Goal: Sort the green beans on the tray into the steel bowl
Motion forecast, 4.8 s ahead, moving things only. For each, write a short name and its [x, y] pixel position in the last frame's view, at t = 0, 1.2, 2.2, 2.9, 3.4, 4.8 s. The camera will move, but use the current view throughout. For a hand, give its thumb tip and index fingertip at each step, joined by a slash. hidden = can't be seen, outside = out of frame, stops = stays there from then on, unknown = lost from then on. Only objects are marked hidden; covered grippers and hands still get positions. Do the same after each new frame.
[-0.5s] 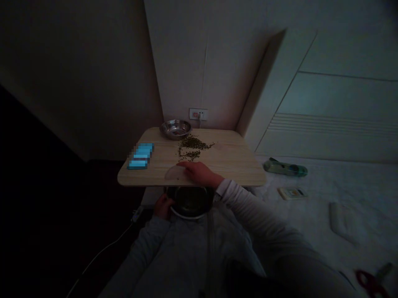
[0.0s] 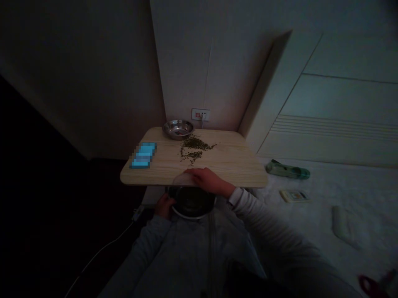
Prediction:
clear plastic scraper: [182, 180] [198, 164] [194, 168] [194, 173] [190, 175] [202, 172]
right hand: [193, 177]/[183, 172] [207, 165]/[204, 162] [205, 169]/[202, 166] [204, 173]/[201, 170] [202, 176]/[199, 173] [212, 171]/[210, 170]

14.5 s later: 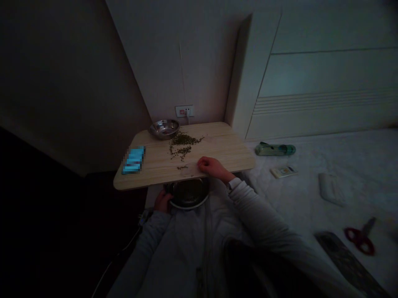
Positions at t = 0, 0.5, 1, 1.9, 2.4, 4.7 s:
clear plastic scraper: [193, 169] [193, 170] [197, 164] [198, 161] [208, 144] [189, 159]
right hand: [200, 168]/[198, 167] [201, 168]/[199, 167] [207, 165]/[205, 164] [208, 161]/[207, 161] [216, 145]/[215, 145] [196, 157]/[195, 158]

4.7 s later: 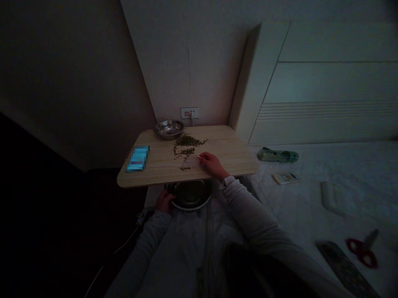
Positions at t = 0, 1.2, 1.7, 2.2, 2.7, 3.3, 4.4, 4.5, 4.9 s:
clear plastic scraper: [192, 161] [187, 164] [189, 166] [190, 168] [191, 167] [191, 166] [190, 166] [189, 166] [186, 167]

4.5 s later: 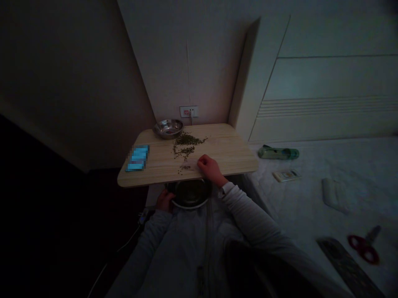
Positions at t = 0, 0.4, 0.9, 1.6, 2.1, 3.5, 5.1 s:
right hand: [200, 164]/[199, 164] [196, 164]/[194, 164] [194, 164]/[192, 162] [194, 165]/[191, 163] [193, 165]/[190, 164] [193, 166]/[191, 166] [200, 158]/[198, 160]

